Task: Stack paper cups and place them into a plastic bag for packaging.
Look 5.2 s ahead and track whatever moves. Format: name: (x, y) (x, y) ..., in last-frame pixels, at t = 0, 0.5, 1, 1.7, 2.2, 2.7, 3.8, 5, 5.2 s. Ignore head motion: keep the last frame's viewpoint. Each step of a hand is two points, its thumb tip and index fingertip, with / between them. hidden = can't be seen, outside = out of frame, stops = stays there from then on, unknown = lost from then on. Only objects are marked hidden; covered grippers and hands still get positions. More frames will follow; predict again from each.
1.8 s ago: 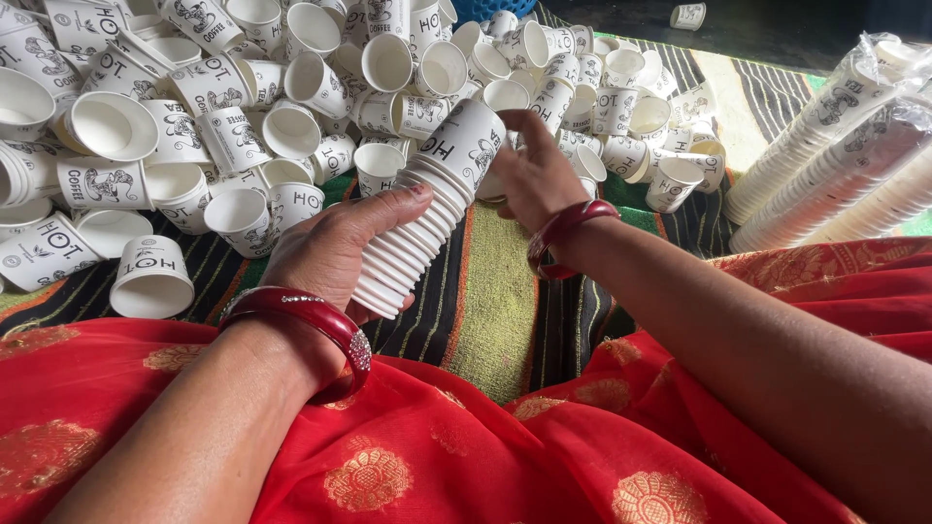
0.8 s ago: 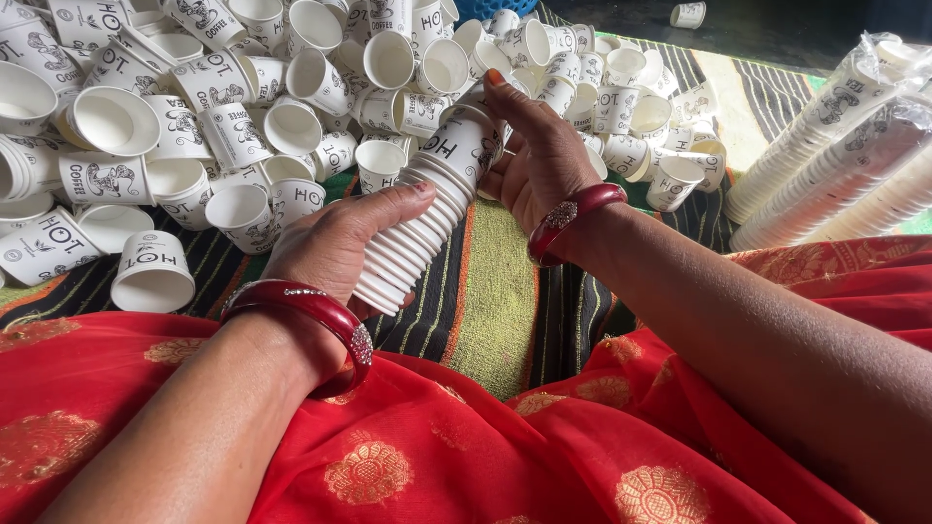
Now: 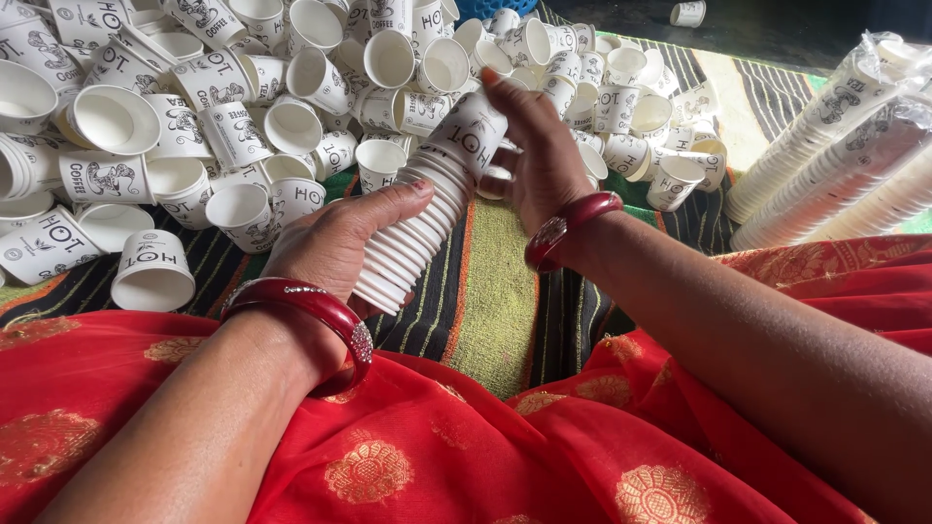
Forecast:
stack of nested paper cups: (425, 208) (427, 207) (427, 208) (427, 209) (424, 211) (424, 213) (429, 208) (446, 223) (446, 219)
white printed paper cup: hidden (572, 204) (569, 202) (535, 124) (516, 109) (469, 136) (477, 131) (494, 152) (491, 140)
white printed paper cup: hidden (500, 202) (500, 202) (500, 202) (500, 202) (500, 202) (501, 209) (538, 121) (529, 108)
left hand: (422, 188)/(415, 207) (422, 188)/(419, 207) (426, 189)/(419, 211) (425, 189)/(417, 211) (421, 191)/(420, 204) (422, 192)/(420, 205) (424, 190)/(418, 212) (440, 208)/(435, 228) (445, 211)/(443, 220)
right hand: (493, 86)/(497, 88) (569, 152)/(618, 137) (547, 209)/(619, 173) (538, 103)/(550, 109) (525, 73)/(519, 92) (482, 101)/(464, 115) (510, 193)/(491, 186) (552, 87)/(536, 104) (564, 74)/(532, 104)

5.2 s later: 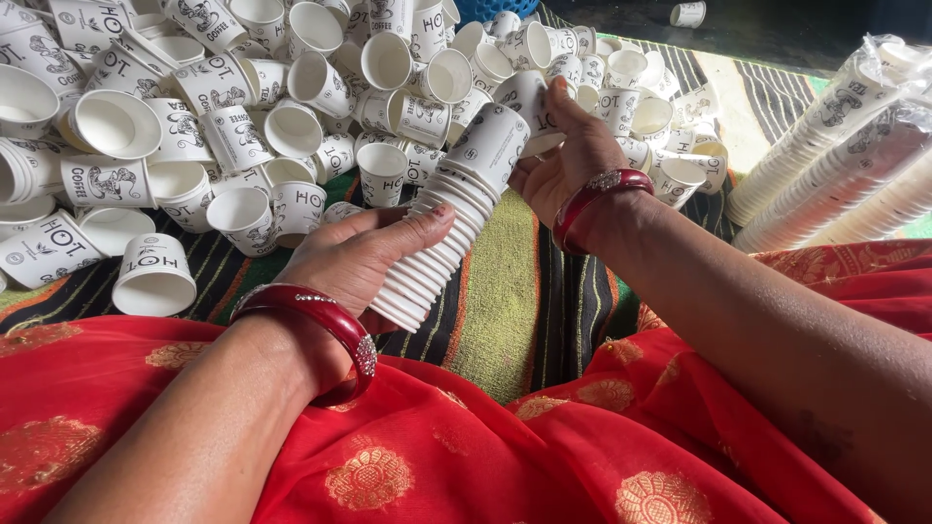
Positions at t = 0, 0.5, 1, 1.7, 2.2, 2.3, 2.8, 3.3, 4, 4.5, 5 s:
stack of nested paper cups: (446, 221) (442, 230) (445, 230) (430, 232) (418, 250) (420, 250) (421, 256) (426, 257) (438, 264) (427, 272) (430, 273)
white printed paper cup: (529, 111) (520, 102) (511, 98) (438, 162) (417, 189) (420, 188) (421, 198) (429, 202) (445, 217) (433, 225) hidden
white printed paper cup: hidden hidden hidden hidden hidden hidden hidden hidden (368, 191) (390, 150) (418, 180)
left hand: (445, 213)/(443, 222) (440, 216)/(442, 225) (441, 215)/(433, 229) (436, 268)/(414, 232) (378, 253)/(366, 210) (380, 259)/(368, 209) (363, 200)/(356, 210) (325, 219)/(322, 220) (375, 194)/(315, 175) (420, 166)/(359, 123) (442, 186)/(388, 146)
right hand: (564, 76)/(532, 106) (575, 71)/(517, 121) (545, 74)/(502, 125) (439, 180)/(421, 135) (411, 223)/(401, 166) (414, 222)/(395, 164) (405, 243)/(377, 188) (415, 253)/(387, 192) (418, 262)/(425, 197) (401, 279)/(426, 217) (404, 274)/(418, 200)

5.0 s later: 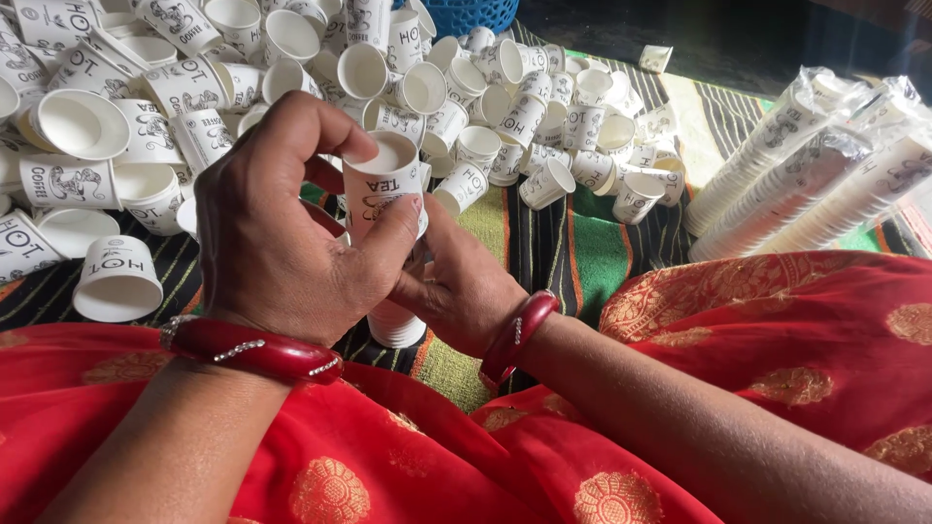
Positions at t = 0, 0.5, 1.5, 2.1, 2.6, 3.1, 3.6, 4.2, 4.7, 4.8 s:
stack of nested paper cups: (396, 277) (399, 269) (403, 258) (403, 256) stops
white printed paper cup: (384, 186) (404, 207) (403, 203) (405, 201) (402, 200) (403, 217) hidden hidden hidden hidden
white printed paper cup: hidden hidden (350, 263) (330, 198) (308, 120) (387, 151) (403, 183) (404, 195) stops
white printed paper cup: (209, 222) (209, 222) (209, 222) hidden hidden hidden hidden hidden (224, 222) (228, 223)
left hand: (408, 193)/(356, 152) (429, 199)/(388, 185) (344, 289)/(341, 238) (338, 211)/(268, 186) (276, 85)/(267, 105) (382, 122)/(354, 115) (424, 166)/(386, 145) (363, 121)/(340, 137) (296, 256)/(253, 238) (307, 256)/(257, 238)
right hand: (370, 276)/(388, 204) (380, 253)/(397, 192) (359, 253)/(390, 191) (360, 256)/(385, 183) (358, 254)/(386, 192) (358, 254)/(390, 195) (363, 251)/(391, 199) (365, 246)/(391, 204) (361, 248)/(381, 204) (362, 248)/(380, 204)

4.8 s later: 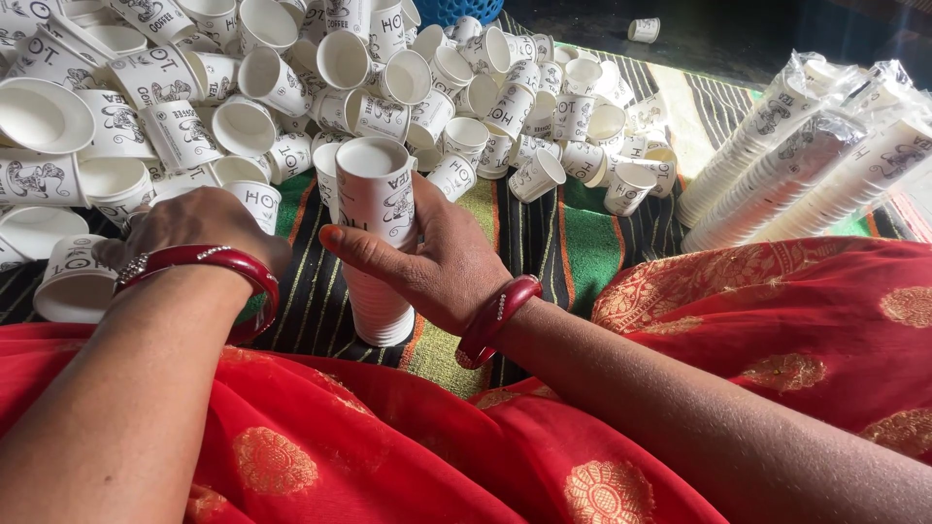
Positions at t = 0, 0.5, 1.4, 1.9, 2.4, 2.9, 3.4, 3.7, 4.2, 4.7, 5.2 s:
white printed paper cup: (201, 221) (249, 187) (265, 72) (335, 100) (372, 146) (373, 179) (375, 180) (373, 177) (378, 183) (371, 187) (368, 186)
white printed paper cup: (76, 278) (76, 278) (76, 278) (76, 278) (76, 278) (76, 278) (76, 278) (76, 278) (115, 286) (161, 257) (283, 143)
left hand: (287, 255)/(234, 237) (273, 213)/(240, 179) (275, 60)/(273, 98) (339, 113)/(340, 105) (383, 174)/(380, 138) (384, 209)/(382, 167) (296, 108)/(265, 135) (151, 213)/(125, 214) (93, 263)/(92, 247) (127, 230)/(114, 212) (268, 161)/(234, 176)
right hand: (336, 243)/(359, 198) (330, 247)/(363, 207) (330, 242)/(361, 200) (330, 242)/(358, 204) (336, 241)/(350, 203) (334, 248)/(359, 178) (332, 239)/(356, 196) stops

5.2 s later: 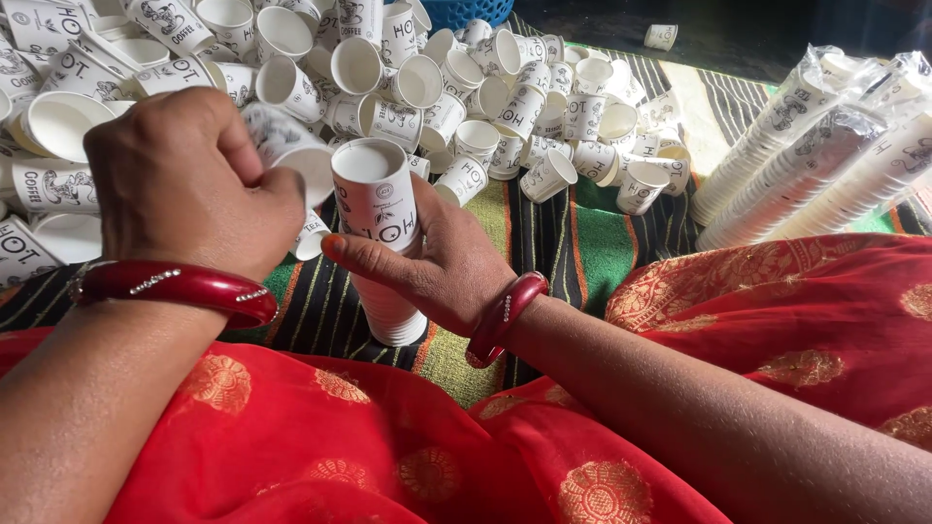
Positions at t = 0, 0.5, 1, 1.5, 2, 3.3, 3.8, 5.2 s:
stack of nested paper cups: (383, 245) (380, 245) (381, 247) (380, 251) (375, 236) (372, 236) (372, 237) (364, 253)
white printed paper cup: (374, 191) (371, 190) (381, 212) hidden hidden hidden hidden hidden
white printed paper cup: (288, 153) (308, 107) (335, 128) (367, 185) (367, 179) (367, 177) (368, 178) (357, 213)
left hand: (279, 168)/(246, 183) (327, 137)/(257, 89) (346, 183)/(295, 75) (392, 234)/(388, 116) (244, 141)/(170, 67) (250, 273)/(198, 245) (247, 287)/(192, 236) (353, 166)/(281, 66)
right hand: (336, 256)/(365, 200) (333, 252)/(362, 200) (339, 253)/(362, 186) (334, 265)/(358, 204) (335, 244)/(360, 176) (325, 247)/(356, 185) (329, 249)/(356, 187) (323, 248)/(350, 184)

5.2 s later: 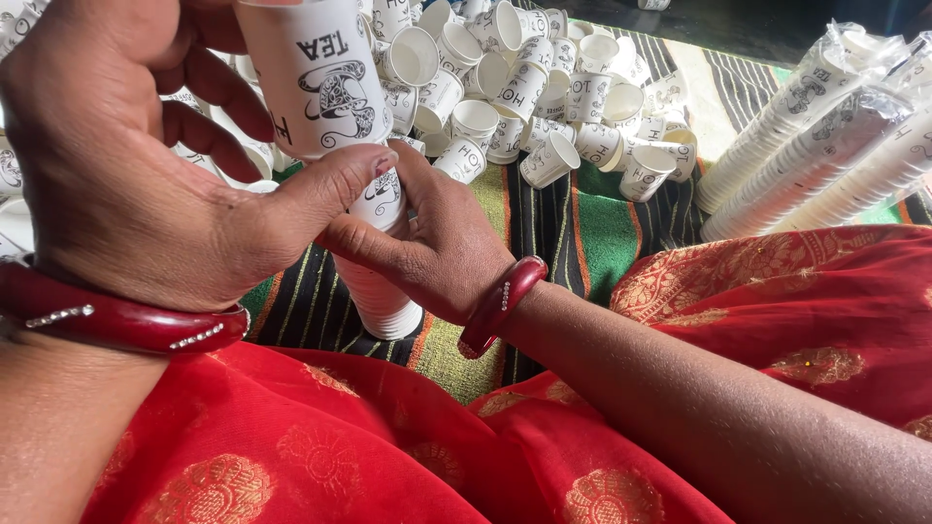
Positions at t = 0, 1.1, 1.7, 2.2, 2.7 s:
stack of nested paper cups: (367, 240) (370, 227) (371, 228) (363, 220) (362, 216)
white printed paper cup: (313, 73) (342, 137) (358, 154) (346, 153) (346, 151)
left hand: (359, 148)/(285, 35) (382, 150)/(319, 109) (375, 136)/(332, 114) (207, 190)/(158, 159) (289, 274)/(306, 195)
right hand: (325, 234)/(352, 168) (330, 240)/(362, 173) (331, 223)/(360, 171) (313, 220)/(349, 181) (313, 219)/(355, 184)

